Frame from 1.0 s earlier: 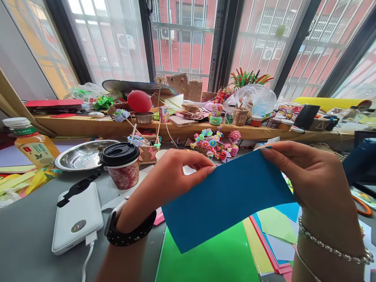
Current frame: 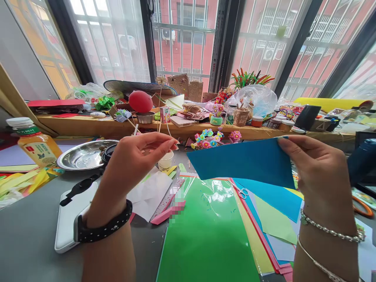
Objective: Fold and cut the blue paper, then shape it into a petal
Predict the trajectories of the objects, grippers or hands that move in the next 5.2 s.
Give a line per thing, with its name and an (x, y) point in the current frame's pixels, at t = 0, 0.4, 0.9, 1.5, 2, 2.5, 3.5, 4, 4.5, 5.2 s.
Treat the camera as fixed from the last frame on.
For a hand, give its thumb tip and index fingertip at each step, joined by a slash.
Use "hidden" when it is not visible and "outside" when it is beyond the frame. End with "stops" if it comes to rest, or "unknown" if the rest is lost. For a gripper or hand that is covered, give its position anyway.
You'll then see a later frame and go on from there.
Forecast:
blue paper sheet: (242, 161) (222, 183) (235, 172) (240, 164) (242, 165) (244, 163) (218, 149) (211, 154) (228, 165) (229, 179)
left hand: (179, 146)/(180, 144) (220, 168)/(220, 170) (194, 163)/(197, 165) (198, 151)/(199, 142) (188, 158)/(188, 160) (182, 153)/(184, 157) (196, 145)/(189, 156) (202, 146)/(199, 155) (213, 149)/(204, 134) (223, 150)/(214, 130)
right hand: (279, 142)/(282, 138) (250, 154)/(248, 152) (277, 142)/(282, 137) (278, 143)/(282, 137) (287, 139)/(293, 134) (290, 137)/(297, 134) (238, 159)/(245, 136) (214, 176)/(209, 158) (232, 154)/(229, 154) (220, 162)/(224, 160)

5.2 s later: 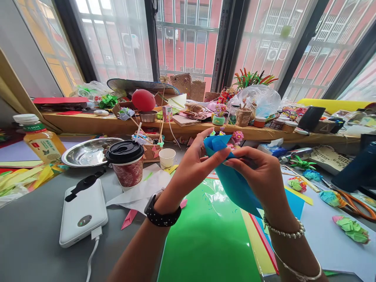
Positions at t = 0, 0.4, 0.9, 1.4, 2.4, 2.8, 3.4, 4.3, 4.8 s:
blue paper sheet: (234, 179) (227, 159) (219, 163) (227, 173) (238, 182) (239, 183) (240, 185) (224, 234) (225, 234)
left hand: (228, 150)/(219, 129) (201, 147)/(203, 129) (198, 144)/(196, 134) (214, 155)/(214, 154) (229, 163)/(229, 163) (231, 164)/(230, 165) (228, 165)/(229, 166) (212, 191)/(216, 194) (213, 191)/(218, 195)
right hand: (225, 162)/(228, 160) (249, 149)/(251, 149) (245, 157)/(242, 156) (242, 157)/(240, 137) (240, 160)/(233, 155) (240, 161)/(233, 157) (240, 162)/(233, 160) (229, 189)/(226, 195) (229, 190)/(225, 194)

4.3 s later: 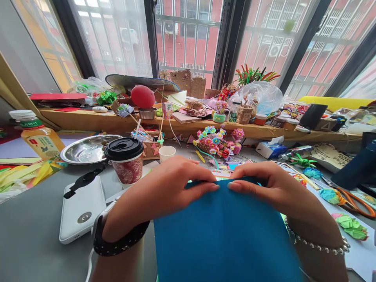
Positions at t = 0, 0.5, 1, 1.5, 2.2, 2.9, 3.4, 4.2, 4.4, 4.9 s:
blue paper sheet: (226, 232) (226, 232) (227, 232) (228, 232) (228, 229) (213, 187) (213, 195) (222, 152) (230, 148) (229, 152)
left hand: (213, 189)/(217, 191) (214, 188)/(219, 193) (216, 189)/(219, 193) (218, 187)/(220, 192) (217, 198)/(215, 191) (188, 167)/(180, 172) (190, 171)/(188, 175) (183, 132)/(172, 115) (201, 134)/(199, 124) (196, 129)/(193, 139)
right hand: (230, 186)/(227, 192) (230, 188)/(226, 191) (231, 187)/(227, 192) (231, 186)/(228, 191) (230, 186)/(228, 190) (240, 172)/(230, 158) (243, 161)/(237, 162) (261, 142)/(257, 142) (271, 137)/(265, 137) (264, 144)/(260, 138)

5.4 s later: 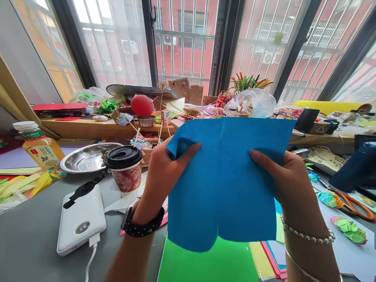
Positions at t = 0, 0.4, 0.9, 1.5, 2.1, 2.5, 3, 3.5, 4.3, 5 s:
blue paper sheet: (221, 180) (221, 171) (221, 177) (222, 175) (222, 175) (212, 157) (220, 153) (216, 152) (221, 156) (223, 156)
left hand: (201, 146)/(192, 150) (190, 144)/(189, 139) (191, 141)/(188, 138) (191, 142)/(186, 138) (193, 141)/(188, 139) (187, 139)/(182, 139) (193, 145)/(193, 137) (189, 142)/(182, 150) (205, 149)/(194, 142) (205, 147)/(192, 145)
right hand: (249, 155)/(252, 152) (254, 154)/(253, 150) (254, 152)/(253, 149) (252, 151)/(249, 150) (251, 152)/(248, 150) (255, 152)/(249, 153) (251, 154)/(250, 147) (253, 154)/(250, 147) (249, 156)/(247, 149) (250, 154)/(247, 145)

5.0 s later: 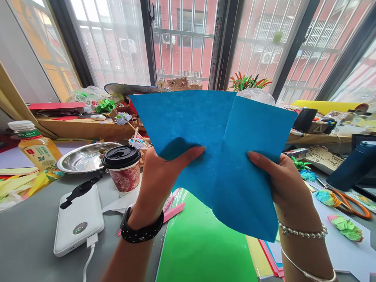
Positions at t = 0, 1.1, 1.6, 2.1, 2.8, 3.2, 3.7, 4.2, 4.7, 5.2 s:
blue paper sheet: (221, 155) (215, 151) (214, 148) (212, 149) (209, 160) (210, 160) (210, 156) (207, 157) (212, 157) (212, 156)
left hand: (203, 147)/(190, 145) (199, 143)/(184, 148) (199, 142)/(185, 143) (197, 140)/(178, 131) (204, 149)/(194, 142) (201, 150)/(195, 137) (205, 148)/(194, 135) (200, 146)/(189, 131) (201, 161)/(196, 138) (208, 159)/(197, 135)
right hand: (248, 153)/(245, 145) (245, 156)/(242, 148) (245, 154)/(242, 149) (241, 153)/(237, 150) (237, 156)/(234, 151) (236, 163)/(234, 155) (239, 158)/(235, 151) (239, 166)/(235, 159) (239, 163)/(235, 156) (239, 160)/(236, 155)

